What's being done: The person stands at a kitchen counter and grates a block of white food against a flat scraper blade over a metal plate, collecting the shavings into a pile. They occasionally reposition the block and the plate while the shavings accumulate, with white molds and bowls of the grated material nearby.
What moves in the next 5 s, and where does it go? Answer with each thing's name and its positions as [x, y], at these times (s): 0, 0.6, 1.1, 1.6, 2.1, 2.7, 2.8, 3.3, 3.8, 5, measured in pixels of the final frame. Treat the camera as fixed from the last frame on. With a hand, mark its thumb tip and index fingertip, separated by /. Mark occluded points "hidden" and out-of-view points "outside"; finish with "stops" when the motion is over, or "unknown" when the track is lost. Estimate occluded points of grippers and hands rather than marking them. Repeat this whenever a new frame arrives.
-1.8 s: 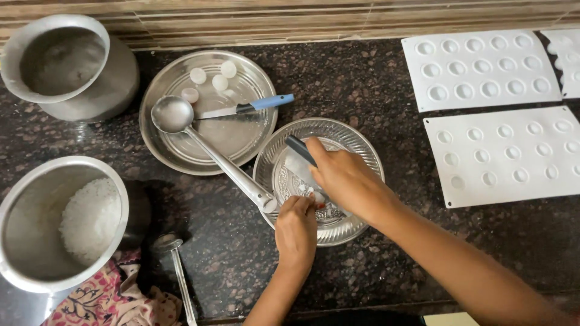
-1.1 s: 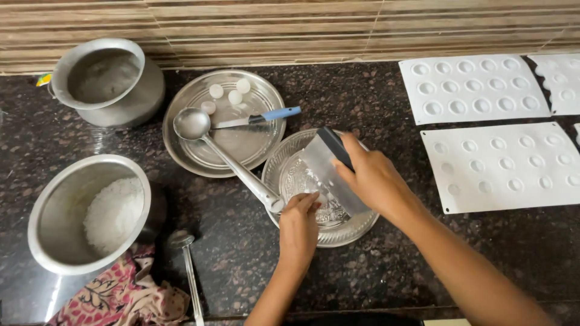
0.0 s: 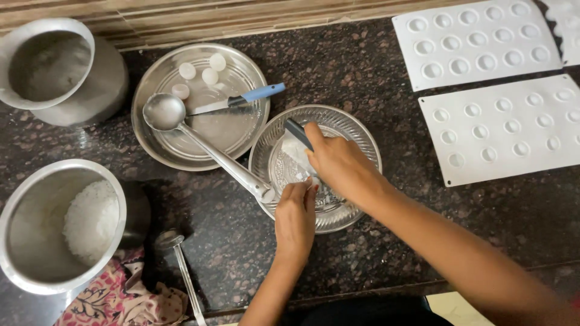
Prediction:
metal bench scraper with dark handle: [298, 147] [332, 171] [304, 157] [289, 161] [340, 162] [317, 164] [316, 162] [321, 158] [328, 169] [326, 172]
small white round piece: [314, 182] [311, 187] [310, 187] [314, 190] [318, 193] [311, 190] [312, 188] [314, 190] [312, 189] [315, 193]
left hand: [313, 188]/[309, 183] [307, 193]/[309, 185] [305, 193]/[307, 185] [306, 197]/[309, 190] [316, 202]/[311, 191] [307, 194]/[308, 190] [307, 193]/[308, 188] [311, 197]/[310, 184] [305, 196]/[307, 188] [309, 200]/[312, 194]
right hand: [310, 152]/[317, 133] [342, 164]/[351, 143] [313, 161]/[318, 139] [306, 167]/[306, 149] [346, 152]/[358, 132] [322, 155]/[329, 130] [319, 153]/[325, 130] [326, 149]/[336, 126] [332, 161]/[341, 135] [335, 166]/[346, 142]

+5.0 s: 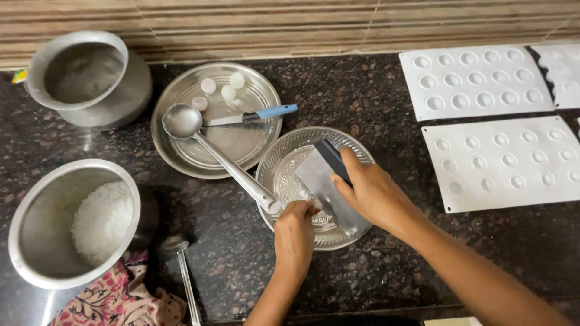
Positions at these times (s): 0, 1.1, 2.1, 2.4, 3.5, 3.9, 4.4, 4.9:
metal bench scraper with dark handle: [327, 184] [336, 176] [343, 174] [346, 177] [334, 170] [323, 176] [318, 172] [317, 180]
left hand: [309, 210]/[313, 205] [313, 207]/[308, 194] [319, 204]/[317, 196] [315, 206]/[309, 197] stops
right hand: [335, 178]/[346, 156] [342, 167]/[354, 148] [349, 168]/[359, 151] [351, 173]/[363, 158] [336, 163]/[349, 148] [330, 177]/[341, 161] [326, 170]/[337, 156] [323, 181]/[334, 167]

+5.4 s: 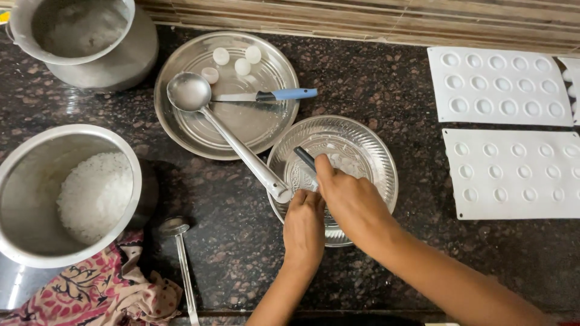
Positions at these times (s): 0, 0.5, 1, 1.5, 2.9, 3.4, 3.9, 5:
metal bench scraper with dark handle: [306, 168] [363, 171] [358, 181] [327, 169] [342, 176] [319, 158] [393, 153] [381, 152]
left hand: [321, 200]/[318, 198] [331, 205]/[320, 191] [322, 199]/[321, 195] [322, 196]/[321, 192] [329, 198]/[325, 192] [321, 198]/[322, 194] [325, 199]/[326, 187] [337, 187]/[335, 178]
right hand: [324, 184]/[329, 169] [369, 162]/[384, 148] [367, 176]/[382, 164] [335, 175]/[348, 164] [348, 173]/[363, 159] [330, 173]/[339, 158] [401, 143]/[420, 136] [388, 147]/[403, 140]

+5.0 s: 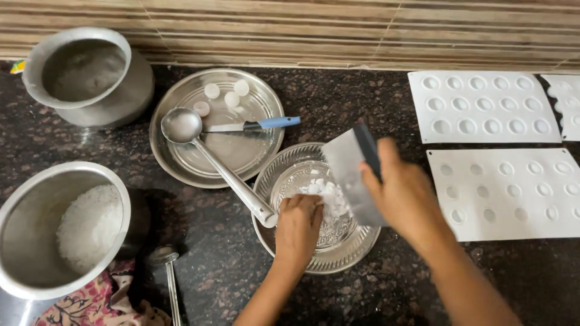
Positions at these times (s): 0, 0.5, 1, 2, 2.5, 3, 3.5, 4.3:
metal bench scraper with dark handle: [356, 175] [359, 196] [345, 194] [332, 183] [345, 190] [337, 182] [312, 173] [342, 202]
pile of white shavings: [327, 196] [320, 192] [320, 192] [315, 191] [315, 197] [308, 191] [302, 195] [323, 261]
left hand: [320, 210]/[318, 201] [318, 207]/[313, 204] [327, 212]/[326, 202] [326, 211]/[323, 201] [327, 210]/[323, 200] [325, 207]/[324, 197] [325, 209]/[323, 200] [329, 220]/[324, 214]
right hand: [363, 170]/[377, 163] [365, 187]/[382, 180] [355, 188]/[371, 178] [340, 184]/[352, 173] [349, 179]/[364, 164] [341, 176]/[355, 153] [323, 185]/[332, 176] [346, 192]/[361, 176]

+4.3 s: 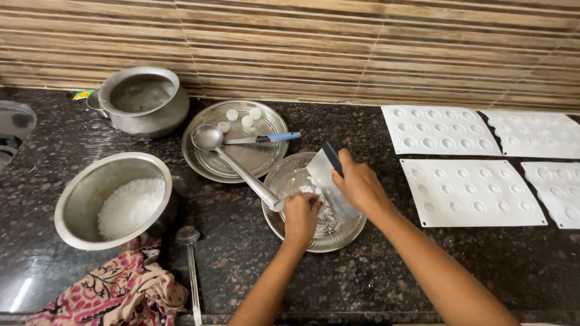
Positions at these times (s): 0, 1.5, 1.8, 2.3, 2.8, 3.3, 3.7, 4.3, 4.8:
metal bench scraper with dark handle: [330, 182] [352, 186] [357, 197] [370, 187] [373, 201] [372, 189] [318, 182] [314, 176] [343, 187]
embossed steel plate with fluted rim: [314, 202] [314, 202] [314, 202] [314, 202] [314, 202] [314, 191] [315, 194] [300, 196] [304, 190]
large steel ladle: [238, 169] [238, 169] [238, 169] [238, 169] [238, 169] [238, 169] [238, 169] [238, 169] [210, 178]
pile of white shavings: [314, 192] [321, 172] [321, 172] [324, 172] [328, 181] [303, 167] stops
left hand: [321, 203]/[317, 198] [335, 203]/[332, 198] [325, 191]/[324, 188] [306, 193]/[306, 174] [316, 209]/[305, 181] [294, 197]/[294, 181] [294, 226]/[293, 212] [299, 230]/[291, 214] [227, 221]/[228, 212]
right hand: [333, 173]/[343, 162] [356, 173]/[361, 170] [359, 184]/[364, 183] [374, 175]/[380, 171] [377, 189]/[379, 187] [370, 182]/[381, 175] [321, 178]/[325, 166] [312, 173]/[316, 157] [340, 179]/[352, 168]

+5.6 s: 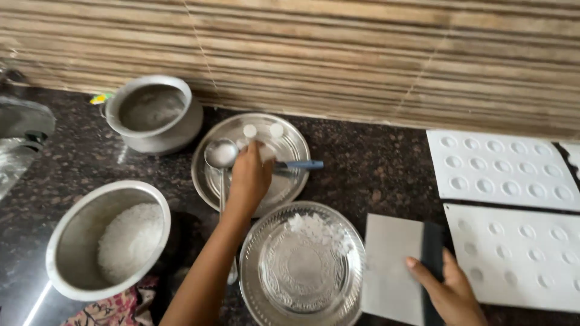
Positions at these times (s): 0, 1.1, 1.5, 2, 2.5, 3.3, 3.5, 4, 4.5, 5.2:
metal bench scraper with dark handle: [402, 269] [405, 282] [370, 272] [348, 261] [368, 266] [332, 246] [332, 246] [332, 241] [337, 244] [327, 234]
small white round piece: [266, 152] [317, 271] [318, 273] [319, 267] [323, 263] stops
left hand: [275, 162]/[264, 148] [309, 281]/[318, 260] [321, 283]/[315, 259] [324, 279]/[315, 256] [325, 276]/[314, 251] [323, 273]/[314, 256] stops
right hand: [408, 262]/[412, 248] [414, 276]/[422, 252] [375, 270]/[388, 259] [353, 263]/[360, 244] [374, 265]/[391, 242] [345, 255]/[350, 226] [345, 257]/[350, 225] [343, 250]/[347, 222] [346, 248]/[354, 224] [337, 240]/[343, 218]

